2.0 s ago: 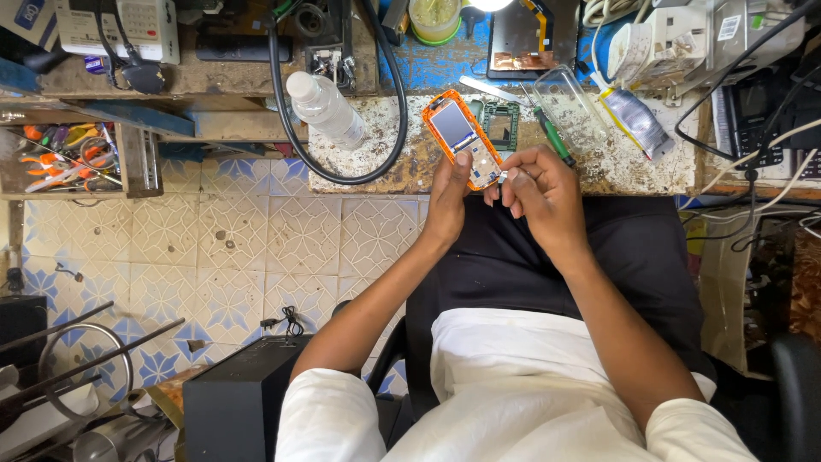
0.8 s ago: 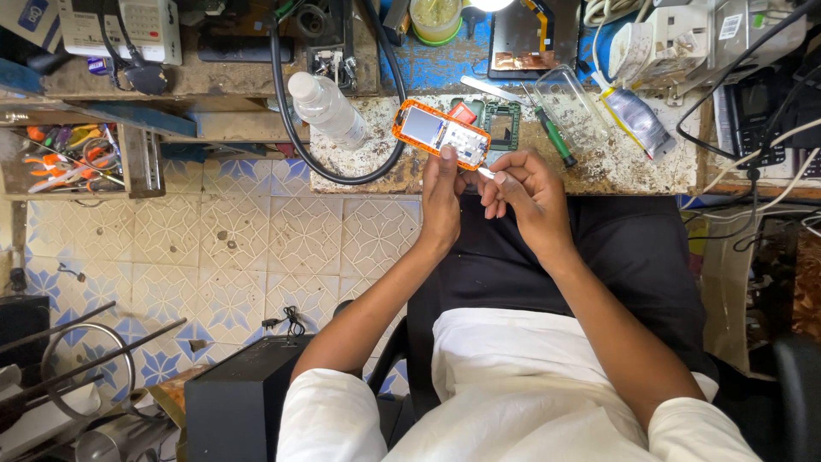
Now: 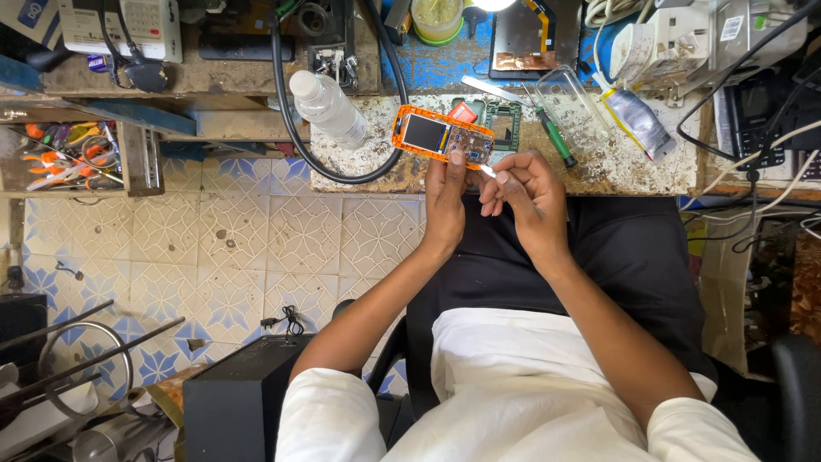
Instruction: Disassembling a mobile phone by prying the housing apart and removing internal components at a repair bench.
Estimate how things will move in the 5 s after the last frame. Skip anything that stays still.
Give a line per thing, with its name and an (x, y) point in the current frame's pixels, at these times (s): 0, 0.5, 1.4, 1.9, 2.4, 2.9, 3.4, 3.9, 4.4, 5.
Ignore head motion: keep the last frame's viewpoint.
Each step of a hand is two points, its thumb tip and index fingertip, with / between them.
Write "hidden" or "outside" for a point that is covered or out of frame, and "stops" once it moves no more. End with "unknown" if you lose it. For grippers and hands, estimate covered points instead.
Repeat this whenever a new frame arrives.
orange phone housing: (443, 137) (440, 145) (445, 135) (439, 142) (491, 170) (533, 194) (521, 204) (497, 182) stops
phone circuit board with screen: (445, 139) (443, 146) (448, 140) (442, 146) (495, 180) (540, 199) (522, 206) (497, 183) stops
small metal pry blade: (489, 171) (488, 168) (485, 167) (489, 165) hidden hidden hidden hidden hidden (523, 165)
left hand: (455, 154)/(474, 148) (460, 161)/(463, 155) (466, 155)/(471, 145) (468, 156)/(463, 148) (523, 183)/(516, 175) (541, 210)/(540, 173) (510, 188)/(550, 184) (476, 170)/(508, 148) (473, 169)/(504, 145) (474, 164)/(512, 159)
right hand: (502, 173)/(495, 169) (502, 173)/(495, 168) (500, 173)/(495, 165) (506, 169)/(501, 151) (547, 162)/(543, 157) (586, 145)/(577, 142) (564, 150)/(558, 141) (534, 168)/(527, 156) (534, 164)/(524, 160) (535, 160)/(528, 157)

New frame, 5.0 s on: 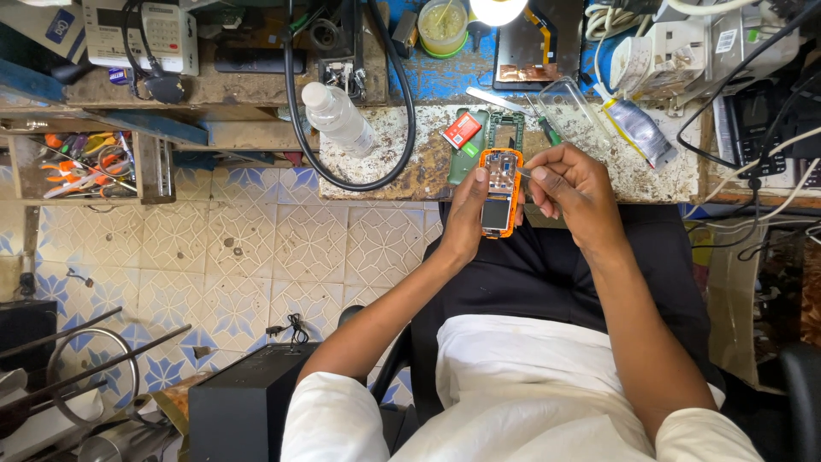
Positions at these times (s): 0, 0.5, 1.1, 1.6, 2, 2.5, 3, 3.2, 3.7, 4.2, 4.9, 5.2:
orange phone housing: (500, 193) (502, 192) (506, 192) (511, 204) (510, 205) (494, 188) (482, 181) (481, 180) (474, 178) (475, 178) (484, 176) (483, 174)
phone circuit board with screen: (499, 194) (500, 193) (505, 194) (509, 205) (507, 207) (494, 189) (484, 182) (485, 180) (486, 181) (489, 182) (495, 168) (496, 163)
small metal pry blade: (526, 173) (529, 171) (535, 173) (541, 175) (539, 176) (527, 166) (544, 159) hidden hidden hidden hidden hidden
left hand: (478, 172)/(515, 167) (484, 168)/(520, 179) (486, 172)/(525, 182) (497, 177)/(533, 206) (490, 173)/(533, 202) (478, 165)/(517, 176) (470, 160)/(506, 160) (470, 161)/(502, 157) (475, 165)/(491, 147) (480, 166)/(486, 146) (489, 173)/(488, 145) (483, 173)/(484, 143)
right hand: (537, 168)/(530, 166) (541, 166)/(536, 162) (554, 161)/(539, 158) (552, 167)/(543, 167) (550, 170)/(540, 168) (543, 163)/(531, 154) (557, 161)/(549, 155) (547, 162)/(544, 153) (485, 189)/(500, 172) (480, 194)/(487, 164) (497, 182)/(496, 166) (498, 181)/(500, 167)

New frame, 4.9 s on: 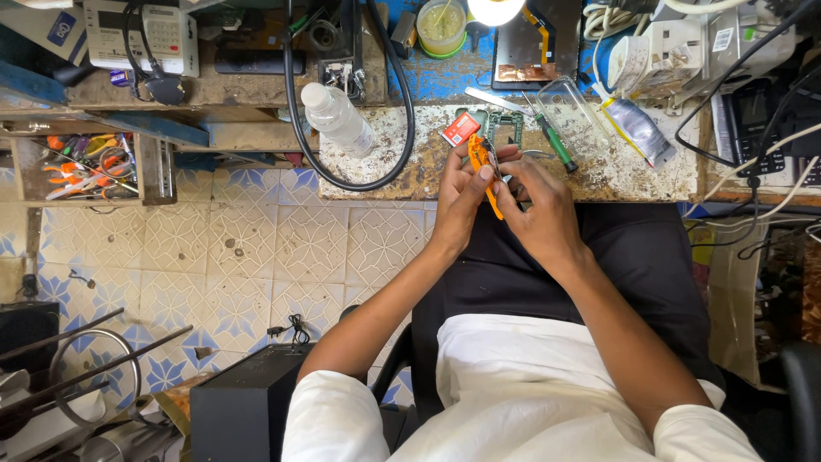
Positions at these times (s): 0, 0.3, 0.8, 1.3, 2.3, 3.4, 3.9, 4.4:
phone circuit board with screen: (494, 167) (495, 162) (505, 162) (513, 169) (517, 171) (499, 194) (506, 203) (513, 204)
left hand: (488, 172)/(488, 144) (482, 172)/(484, 142) (482, 174)/(478, 140) (480, 178)/(487, 136) (466, 174)/(479, 135) (452, 157)/(479, 146) (443, 151)/(492, 148) (450, 148)/(499, 150)
right hand: (496, 181)/(495, 165) (497, 180)/(499, 166) (498, 181)/(514, 158) (495, 191)/(507, 154) (502, 189)/(508, 157) (494, 194)/(482, 187) (504, 196)/(491, 196) (508, 199)/(494, 202)

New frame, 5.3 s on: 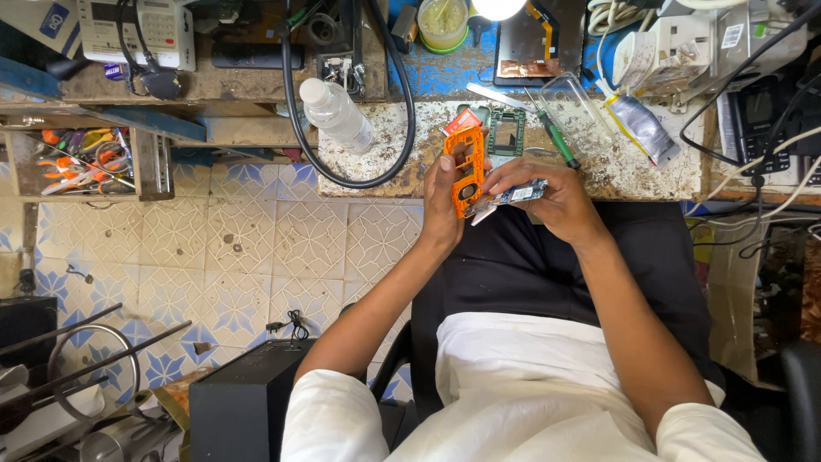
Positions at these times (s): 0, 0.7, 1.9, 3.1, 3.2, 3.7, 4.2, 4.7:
orange phone housing: (467, 171) (475, 172) (493, 165) (475, 149) (473, 147) (462, 131) (466, 144) (462, 143)
phone circuit board with screen: (513, 195) (500, 182) (521, 182) (465, 197) (464, 192) (463, 169) (463, 181) (456, 178)
left hand: (441, 161)/(479, 140) (449, 145)/(490, 143) (520, 192)/(497, 128) (480, 155)/(470, 134) (477, 150)/(466, 129) (449, 136)/(451, 118) (453, 143)/(459, 125) (436, 138)/(449, 120)
right hand: (506, 195)/(494, 189) (505, 181)/(507, 171) (500, 200)/(493, 161) (472, 204)/(463, 176) (473, 198)/(462, 177) (469, 173)/(458, 152) (480, 201)/(469, 166) (467, 185)/(453, 166)

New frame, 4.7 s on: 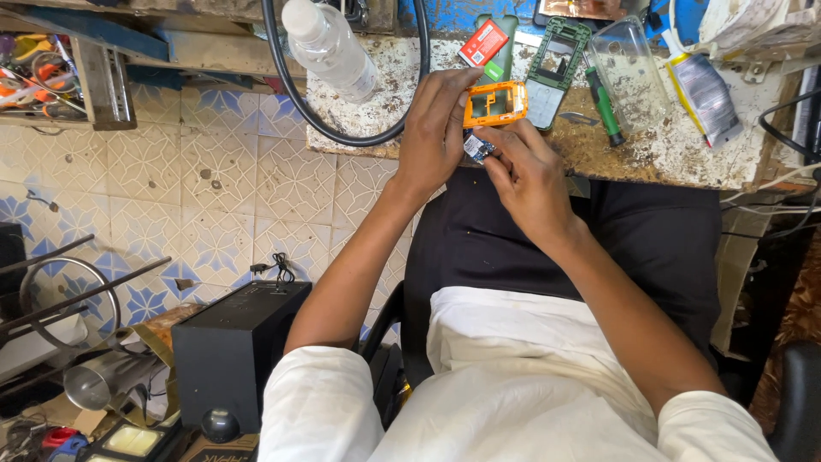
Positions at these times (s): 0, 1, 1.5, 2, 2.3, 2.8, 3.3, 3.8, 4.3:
orange phone housing: (494, 104) (473, 84) (494, 73) (500, 91) (500, 91) (507, 89) (510, 88) (523, 81) (546, 78)
phone circuit board with screen: (478, 148) (497, 143) (530, 144) (549, 137) stops
left hand: (462, 95)/(480, 72) (476, 121)/(483, 89) (513, 152)/(527, 110) (491, 144)/(520, 107) (513, 147)/(503, 128) (505, 130)/(501, 123) (507, 138)/(493, 128) (516, 140)/(521, 94) (515, 151)/(516, 87)
right hand: (490, 156)/(477, 132) (515, 157)/(507, 138) (549, 146)/(542, 135) (564, 131)/(564, 133) (564, 130)/(567, 130) (564, 133)/(566, 131) (562, 133)/(562, 131) (576, 132)/(572, 134) (565, 134)/(566, 133)

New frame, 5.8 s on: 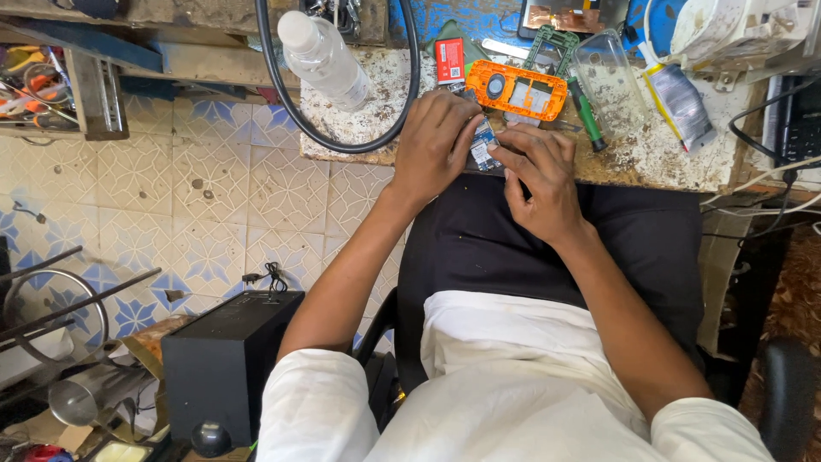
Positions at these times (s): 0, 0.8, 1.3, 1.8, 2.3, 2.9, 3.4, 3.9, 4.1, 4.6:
phone circuit board with screen: (482, 141) (481, 128) (480, 123) (471, 121) (472, 119) (472, 121) (465, 120) stops
dark rectangular block: hidden hidden hidden hidden hidden hidden hidden (431, 21) (475, 106) (478, 131)
left hand: (483, 118)/(482, 106) (470, 126)/(484, 125) (469, 124)/(476, 131) (397, 111)/(433, 100) (422, 113)/(451, 111) (441, 118)/(457, 126) (423, 123)/(443, 134) (411, 124)/(431, 123) (400, 116)/(414, 98) (415, 121)/(427, 99)
right hand: (510, 162)/(486, 148) (501, 164)/(483, 142) (509, 150)/(489, 134) (513, 148)/(486, 137) (484, 161)/(477, 149) (499, 137)/(482, 126) outside/(458, 11) (433, 39)/outside (472, 123)/(460, 95) (478, 147)/(466, 122)

